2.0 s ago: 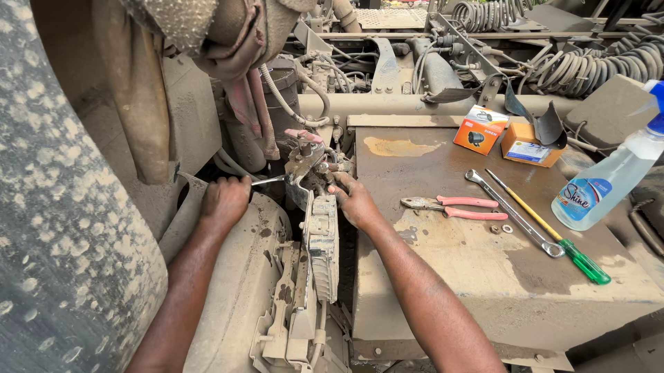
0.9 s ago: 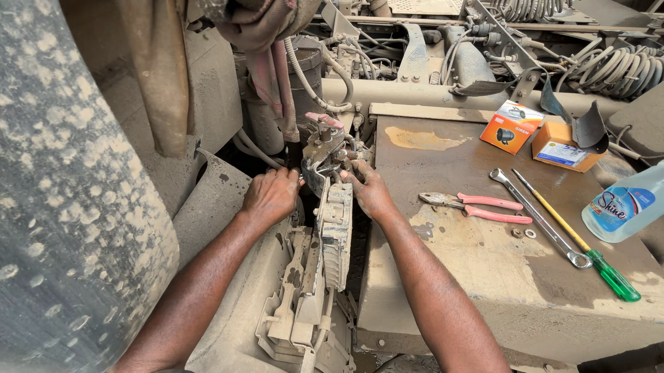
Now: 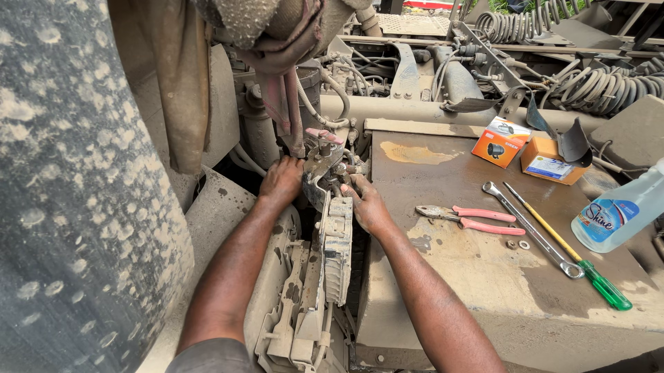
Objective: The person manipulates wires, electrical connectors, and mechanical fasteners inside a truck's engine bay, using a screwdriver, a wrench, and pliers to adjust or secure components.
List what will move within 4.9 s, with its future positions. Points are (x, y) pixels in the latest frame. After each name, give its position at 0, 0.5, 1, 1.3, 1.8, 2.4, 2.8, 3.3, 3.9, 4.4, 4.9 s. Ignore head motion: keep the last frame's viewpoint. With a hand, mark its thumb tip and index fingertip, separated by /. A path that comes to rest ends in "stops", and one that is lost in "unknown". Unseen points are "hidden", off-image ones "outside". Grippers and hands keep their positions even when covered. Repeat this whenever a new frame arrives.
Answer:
left hand: (298, 163)/(293, 161) (293, 179)/(300, 170) (290, 180)/(295, 173) (272, 183)/(275, 178) (285, 188)/(281, 186) (300, 192)/(289, 190) (293, 192)/(289, 191) (292, 184)/(291, 183) (298, 178)/(302, 171) (296, 180)/(298, 170) (280, 181)/(286, 176)

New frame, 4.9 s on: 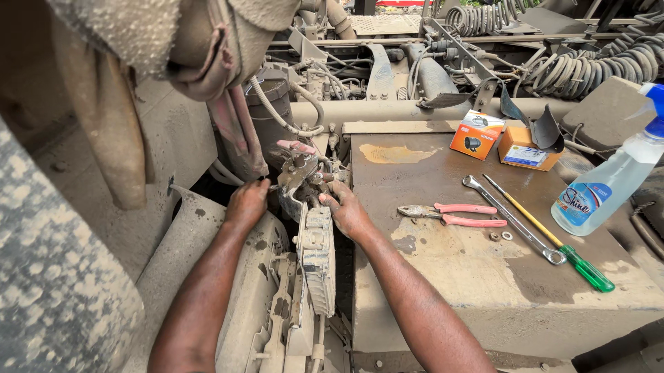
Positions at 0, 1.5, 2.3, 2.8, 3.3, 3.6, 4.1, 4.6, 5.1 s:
left hand: (258, 192)/(264, 187) (281, 199)/(269, 196) (281, 197)/(272, 194) (280, 191)/(276, 186) (273, 185)/(277, 179) (279, 198)/(266, 194) (281, 199)/(270, 191) (277, 198)/(270, 197) (271, 187)/(270, 187)
right hand: (320, 195)/(322, 188) (347, 157)/(315, 171) (343, 159)/(323, 167) (342, 159)/(321, 166) (342, 166)/(330, 166) (340, 159)/(325, 165) (342, 158)/(327, 164) (343, 160)/(326, 161) (342, 160)/(329, 167)

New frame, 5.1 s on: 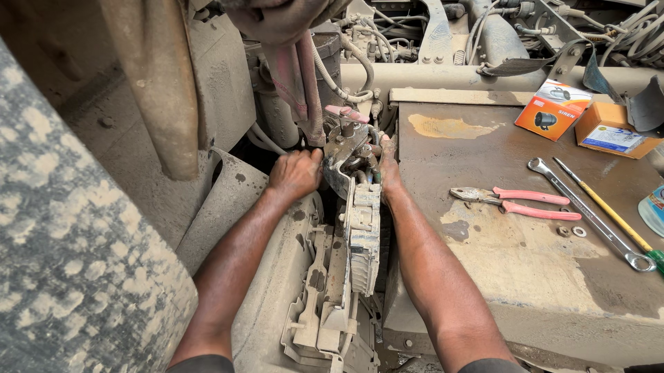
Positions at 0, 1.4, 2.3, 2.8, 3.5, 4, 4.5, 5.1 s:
left hand: (310, 164)/(309, 164) (297, 171)/(299, 160) (328, 175)/(314, 173) (328, 180)/(318, 180) (316, 156)/(317, 154) (312, 167)/(315, 151) (308, 164)/(313, 151) (298, 179)/(303, 164)

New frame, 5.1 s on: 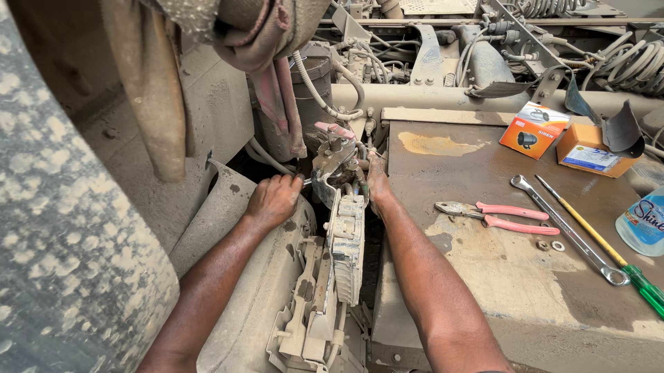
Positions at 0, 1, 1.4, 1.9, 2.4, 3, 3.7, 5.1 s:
left hand: (289, 191)/(295, 176) (312, 194)/(297, 194) (311, 193)/(298, 189) (308, 193)/(301, 192) (308, 196)/(300, 194) (311, 194)/(301, 195) (310, 184)/(300, 183) (307, 177)/(306, 172)

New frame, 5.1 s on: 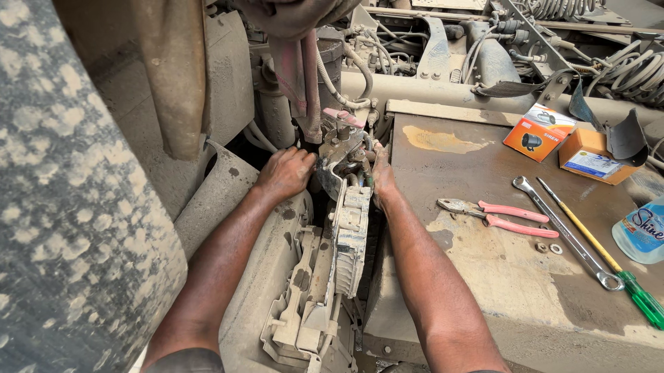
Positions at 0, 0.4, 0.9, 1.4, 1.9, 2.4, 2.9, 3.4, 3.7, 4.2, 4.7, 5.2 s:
left hand: (310, 166)/(309, 161) (314, 152)/(312, 143) (306, 164)/(312, 149) (307, 172)/(313, 152) (305, 157)/(312, 142) (293, 169)/(299, 162) (297, 173)/(292, 169) (314, 177)/(302, 173) (314, 177)/(304, 176) (314, 180)/(305, 179) (313, 181)/(312, 168) (312, 177)/(308, 168)

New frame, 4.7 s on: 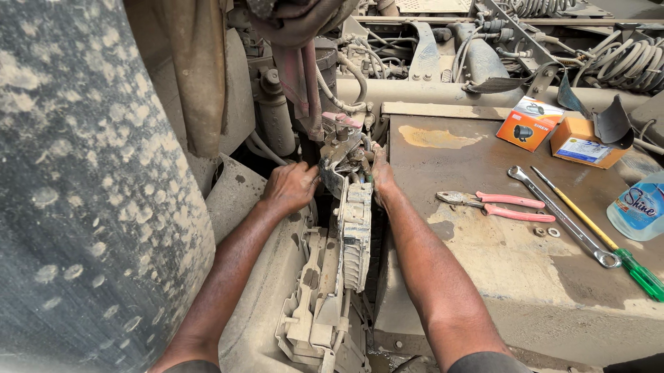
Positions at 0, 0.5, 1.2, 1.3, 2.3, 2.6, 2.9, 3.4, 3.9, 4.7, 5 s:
small silver wrench: (316, 172) (316, 168) hidden hidden hidden (306, 164) (286, 155) (291, 191) (315, 176) (323, 171) (323, 171)
left hand: (315, 182)/(313, 170) (314, 178)/(310, 169) (307, 165)/(314, 151) (308, 167)/(314, 150) (308, 170)/(318, 154) (289, 172)/(292, 165) (278, 175)/(272, 167) (299, 205)/(285, 200) (318, 178)/(308, 177) (323, 179)/(322, 168) (324, 180)/(322, 172)

